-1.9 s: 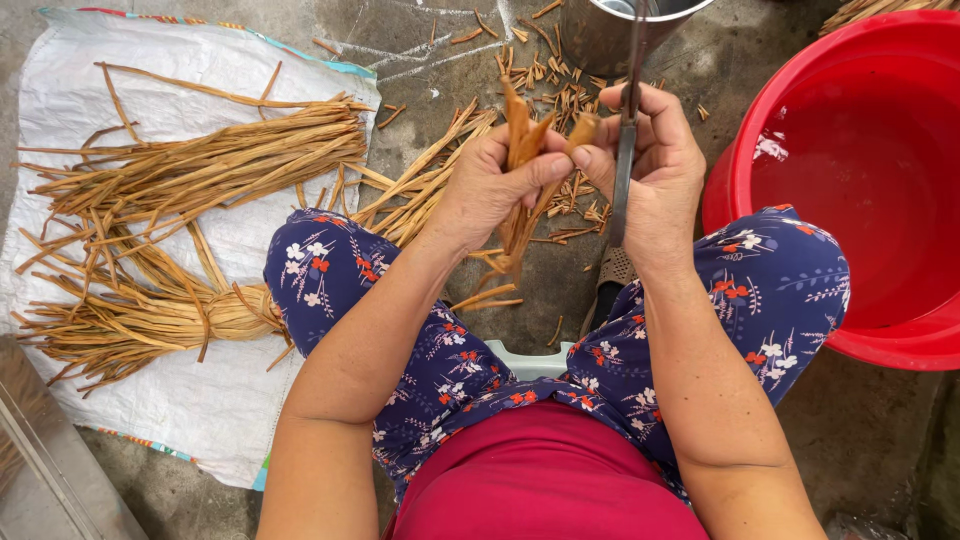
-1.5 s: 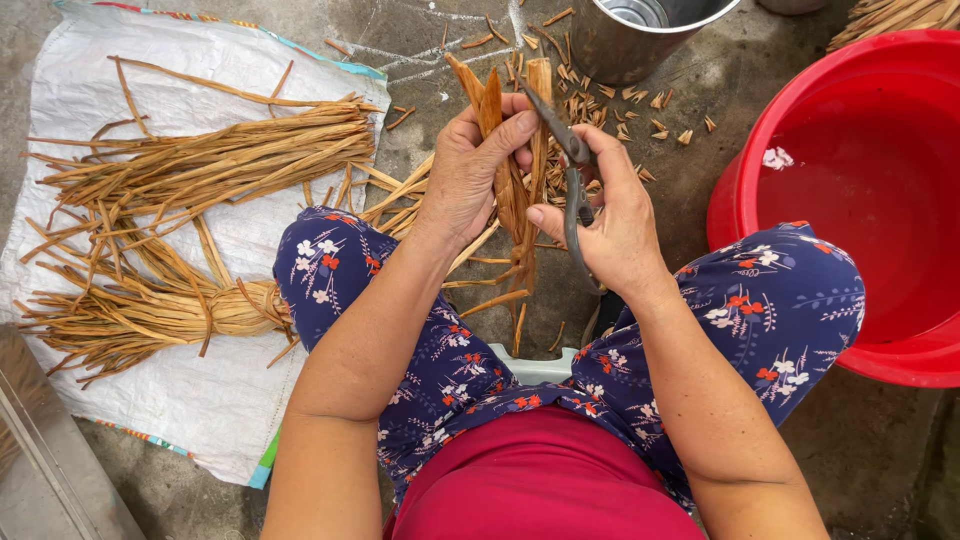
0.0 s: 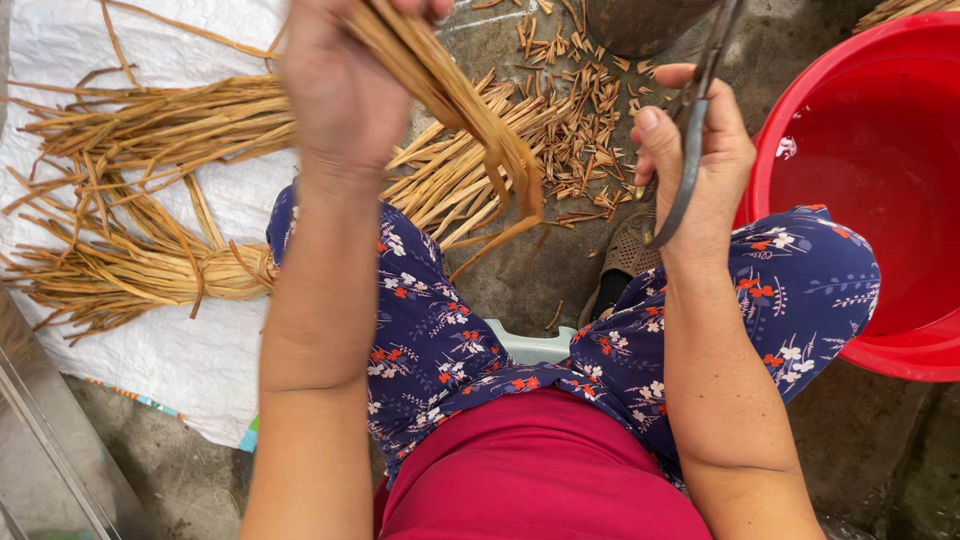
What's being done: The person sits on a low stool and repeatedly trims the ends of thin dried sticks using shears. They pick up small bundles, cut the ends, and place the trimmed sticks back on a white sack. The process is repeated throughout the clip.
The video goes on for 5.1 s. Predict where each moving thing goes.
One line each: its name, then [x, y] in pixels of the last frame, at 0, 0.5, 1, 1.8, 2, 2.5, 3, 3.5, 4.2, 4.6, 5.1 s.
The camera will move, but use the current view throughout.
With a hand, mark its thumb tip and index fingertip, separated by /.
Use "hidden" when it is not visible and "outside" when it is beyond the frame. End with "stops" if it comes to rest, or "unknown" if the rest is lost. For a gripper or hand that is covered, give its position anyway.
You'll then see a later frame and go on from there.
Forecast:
large metal shears: [699, 87] [744, 96] [745, 138] [697, 128] [687, 134] [653, 96] outside outside outside [812, 6] [680, 102]
small bundle of dried sticks: [442, 87] [265, 82] [180, 79] hidden hidden hidden hidden hidden hidden hidden hidden
small bundle of dried sticks: hidden hidden hidden hidden [446, 178] [401, 83] [581, 91] [590, 132] [573, 149] [567, 157] [535, 121]
right hand: [642, 106]/[662, 81] [683, 120]/[704, 95] [691, 168]/[716, 144] [642, 163]/[667, 135] [625, 166]/[657, 133] [597, 140]/[618, 98] [606, 28]/outside [677, 43]/outside [672, 49]/outside [701, 42]/[744, 9] [618, 116]/[630, 101]

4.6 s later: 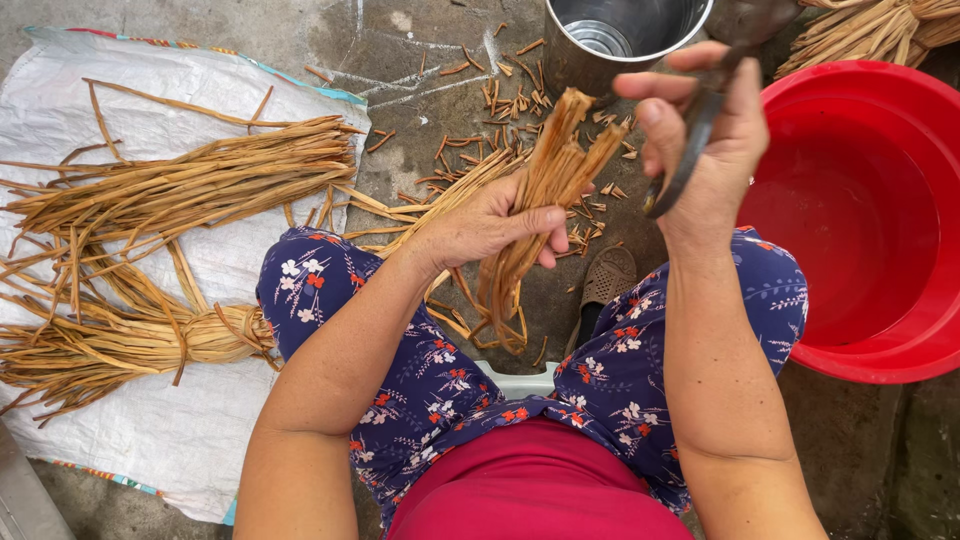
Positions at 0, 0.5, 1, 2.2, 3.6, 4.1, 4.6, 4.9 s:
large metal shears: [723, 72] [629, 150] hidden [566, 173] [578, 174] [602, 180] [645, 163] [607, 165]
small bundle of dried sticks: [537, 202] [506, 172] [519, 192] [499, 186] [513, 198] [533, 196] [533, 207] [510, 196]
left hand: [561, 213]/[582, 197] [533, 130]/[540, 137] [547, 160]/[574, 172] [522, 168]/[531, 152] [542, 199]/[540, 189] [556, 208]/[564, 191] [554, 213]/[570, 202] [533, 189]/[542, 174]
right hand: [639, 102]/[670, 75] [577, 165]/[586, 151] [446, 284]/[437, 255] [523, 221]/[563, 152] [537, 214]/[562, 172] [549, 207]/[587, 170] [587, 197]/[612, 163] [549, 211]/[591, 156]

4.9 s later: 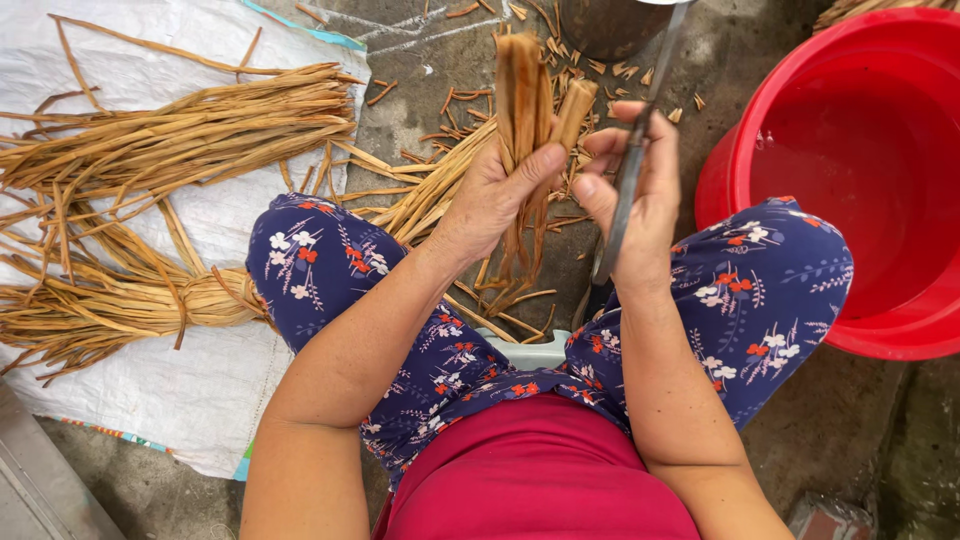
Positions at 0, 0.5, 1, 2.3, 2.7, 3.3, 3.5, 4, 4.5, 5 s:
large metal shears: [642, 125] [597, 147] [702, 127] [566, 158] [568, 152] [656, 143] [654, 158] [693, 129] [653, 138] [571, 158]
small bundle of dried sticks: [528, 158] [507, 158] [515, 163] [500, 155] [508, 155] [525, 157] [546, 162] [525, 159] [544, 164] [493, 149]
left hand: [556, 150]/[564, 133] [545, 145]/[531, 121] [543, 136]/[552, 138] [533, 129]/[531, 123] [541, 135]/[539, 130] [550, 143]/[559, 133] [574, 164]/[569, 132] [579, 184]/[567, 134] [582, 196]/[569, 134] [529, 126]/[531, 116]
right hand: [573, 176]/[623, 113] [547, 191]/[587, 128] [623, 158]/[660, 115] [514, 220]/[567, 136] [525, 210]/[563, 140] [585, 169]/[622, 130] [581, 182]/[626, 142] [617, 166]/[657, 125] [592, 169]/[630, 133] [526, 226]/[575, 141]

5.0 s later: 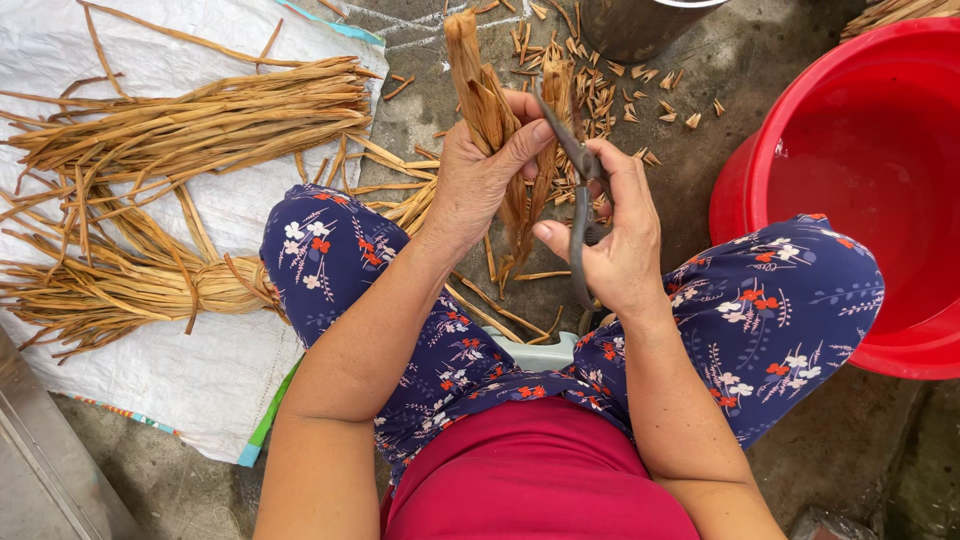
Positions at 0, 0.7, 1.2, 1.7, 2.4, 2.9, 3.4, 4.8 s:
large metal shears: [585, 162] [585, 159] [636, 148] [644, 169] [677, 149] [685, 149] [586, 164] [771, 190]
small bundle of dried sticks: [507, 150] [525, 158] [529, 159] [572, 165] [557, 185] [553, 190] [521, 167] hidden
left hand: [544, 128]/[547, 118] [557, 141]/[560, 139] [555, 135]/[563, 129] [591, 181]/[582, 121] [593, 199]/[584, 162] [582, 178]/[585, 165] [547, 137]/[549, 130] unknown
right hand: [536, 228]/[590, 144] [534, 215]/[588, 148] [576, 185]/[610, 147] [578, 192]/[620, 151] [606, 178]/[644, 144] [601, 184]/[650, 137] [531, 224]/[590, 147] [785, 199]/[766, 173]

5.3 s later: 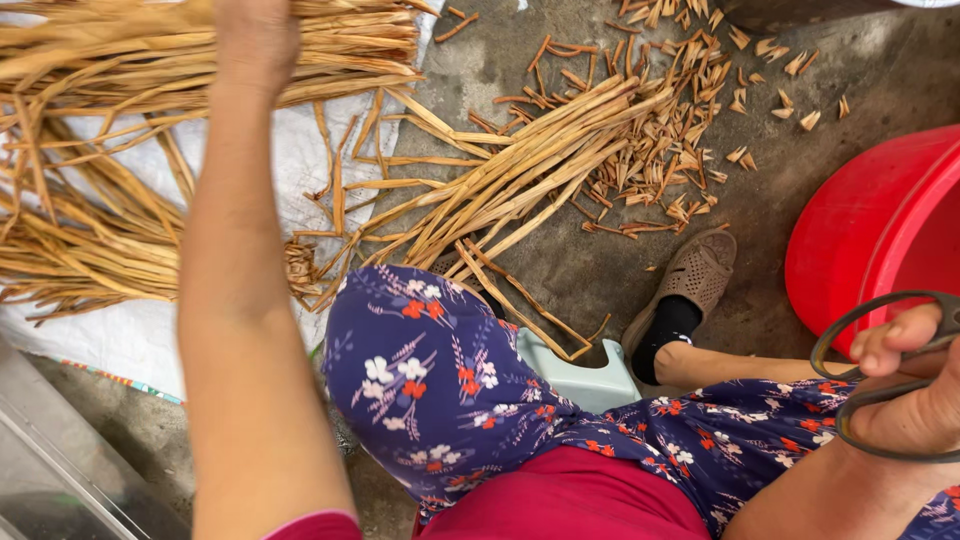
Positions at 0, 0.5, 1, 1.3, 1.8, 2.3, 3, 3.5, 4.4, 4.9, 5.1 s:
large metal shears: [933, 333] [918, 322] outside outside outside outside outside outside [861, 220] [844, 226] [845, 224]
small bundle of dried sticks: hidden hidden [510, 168] [496, 139] [936, 232] [842, 237] [789, 223] [732, 186] [709, 179] [720, 186] [724, 189]
right hand: outside/[907, 360] [920, 326]/[913, 298] [890, 339]/[890, 306] [903, 369]/[902, 316] outside [887, 200]/outside [946, 245]/outside [821, 275]/outside [746, 296]/[869, 185] [724, 297]/[851, 195] [717, 297]/[852, 200]

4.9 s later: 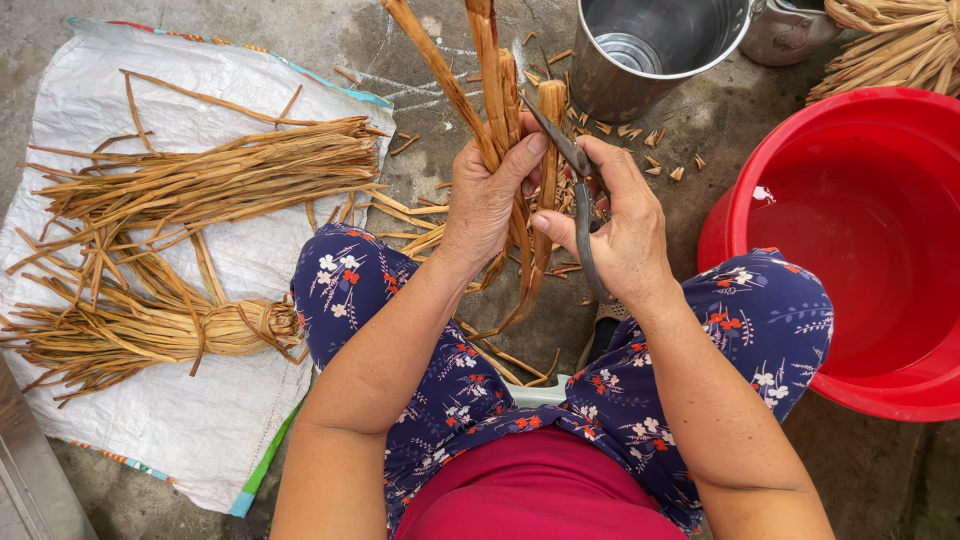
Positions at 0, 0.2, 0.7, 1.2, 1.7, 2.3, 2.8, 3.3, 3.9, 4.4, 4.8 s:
large metal shears: [579, 160] [576, 158] [611, 146] [704, 125] [678, 131] [663, 132] [575, 159] [582, 152] [625, 151] [671, 137] [671, 143]
small bundle of dried sticks: [513, 158] [516, 159] [524, 166] [578, 189] [535, 181] [535, 194] [516, 175] [522, 181] [558, 185] [576, 209] [551, 203]
left hand: [535, 143]/[537, 126] [539, 143]/[543, 127] [547, 148]/[553, 134] [604, 210]/[604, 173] [567, 165]/[564, 157] [576, 181]/[581, 172] [539, 143]/[543, 136] [549, 145]/[555, 142] [581, 190]/[582, 128] [603, 193]/[625, 155] [562, 159]/[581, 166]
right hand: [531, 222]/[579, 144] [525, 222]/[577, 145] [560, 186]/[590, 146] [621, 150]/[678, 110] [603, 172]/[644, 130] [589, 174]/[631, 121] [525, 221]/[576, 141] [545, 201]/[570, 156] [575, 177]/[605, 138] [602, 168]/[640, 133] [593, 181]/[630, 144]

